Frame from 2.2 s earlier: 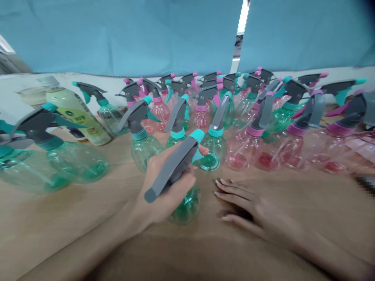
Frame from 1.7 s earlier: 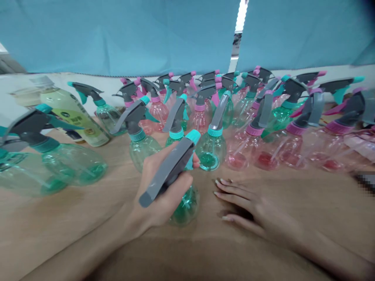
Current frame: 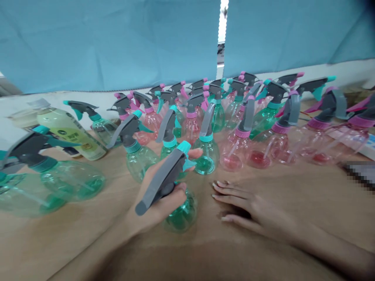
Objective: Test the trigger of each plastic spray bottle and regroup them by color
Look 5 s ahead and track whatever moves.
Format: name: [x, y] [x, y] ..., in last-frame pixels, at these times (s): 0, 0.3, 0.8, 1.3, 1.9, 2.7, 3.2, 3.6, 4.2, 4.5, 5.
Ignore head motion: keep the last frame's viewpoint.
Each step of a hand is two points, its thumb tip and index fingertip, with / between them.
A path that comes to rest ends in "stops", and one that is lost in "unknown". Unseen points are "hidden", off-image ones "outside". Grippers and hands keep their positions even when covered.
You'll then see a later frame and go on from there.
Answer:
left hand: [187, 188]/[203, 157] [188, 188]/[202, 157] [184, 187]/[200, 174] [182, 181]/[195, 168] [187, 182]/[199, 162] [187, 184]/[199, 156] [181, 188]/[199, 160] [181, 188]/[194, 177] unknown

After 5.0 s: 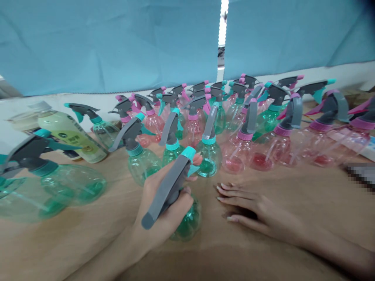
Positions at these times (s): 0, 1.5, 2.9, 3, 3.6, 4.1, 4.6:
green spray bottle with gray head: [179, 201] [179, 201] [161, 216] [124, 217] [100, 183] [102, 174] [103, 170]
green spray bottle with gray head: [140, 158] [140, 158] [140, 158] [140, 158] [139, 164] [144, 162] [144, 167]
left hand: [187, 191]/[201, 162] [187, 189]/[196, 179] [174, 235]/[161, 198] [142, 232]/[128, 203] [110, 189]/[94, 178] [112, 178]/[93, 165] [91, 204]/[72, 181]
right hand: [231, 221]/[217, 199] [232, 221]/[217, 199] [206, 204]/[200, 195] [185, 198]/[181, 187] [131, 185]/[144, 146] [132, 179]/[148, 147] [131, 189]/[149, 155]

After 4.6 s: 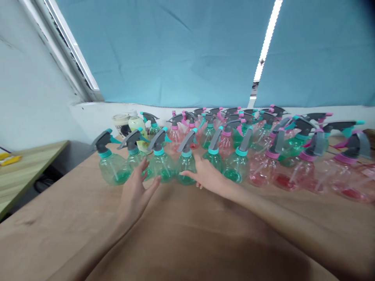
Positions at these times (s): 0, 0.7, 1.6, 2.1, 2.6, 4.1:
green spray bottle with gray head: [187, 161] [210, 202] [232, 211] [231, 202] [230, 195] [229, 194]
left hand: [159, 175]/[148, 159] [222, 202]/[209, 169] [242, 196]/[248, 179] unknown
right hand: [181, 173]/[191, 153] [209, 228]/[209, 187] [238, 256]/[227, 198] [262, 238]/[244, 199] [260, 232]/[243, 199] [258, 228]/[243, 201]

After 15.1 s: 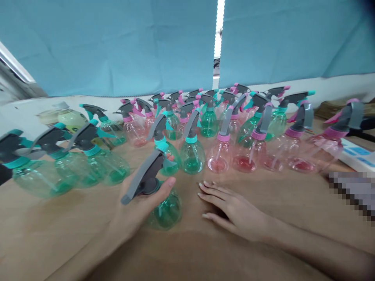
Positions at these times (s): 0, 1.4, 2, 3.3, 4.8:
green spray bottle with gray head: hidden [130, 165] [133, 157] stops
green spray bottle with gray head: [165, 150] [165, 150] [166, 153] [168, 216] [181, 199]
right hand: [207, 218]/[198, 195] [166, 163]/[173, 147] [155, 163]/[170, 144] [157, 248]/[152, 207] unknown

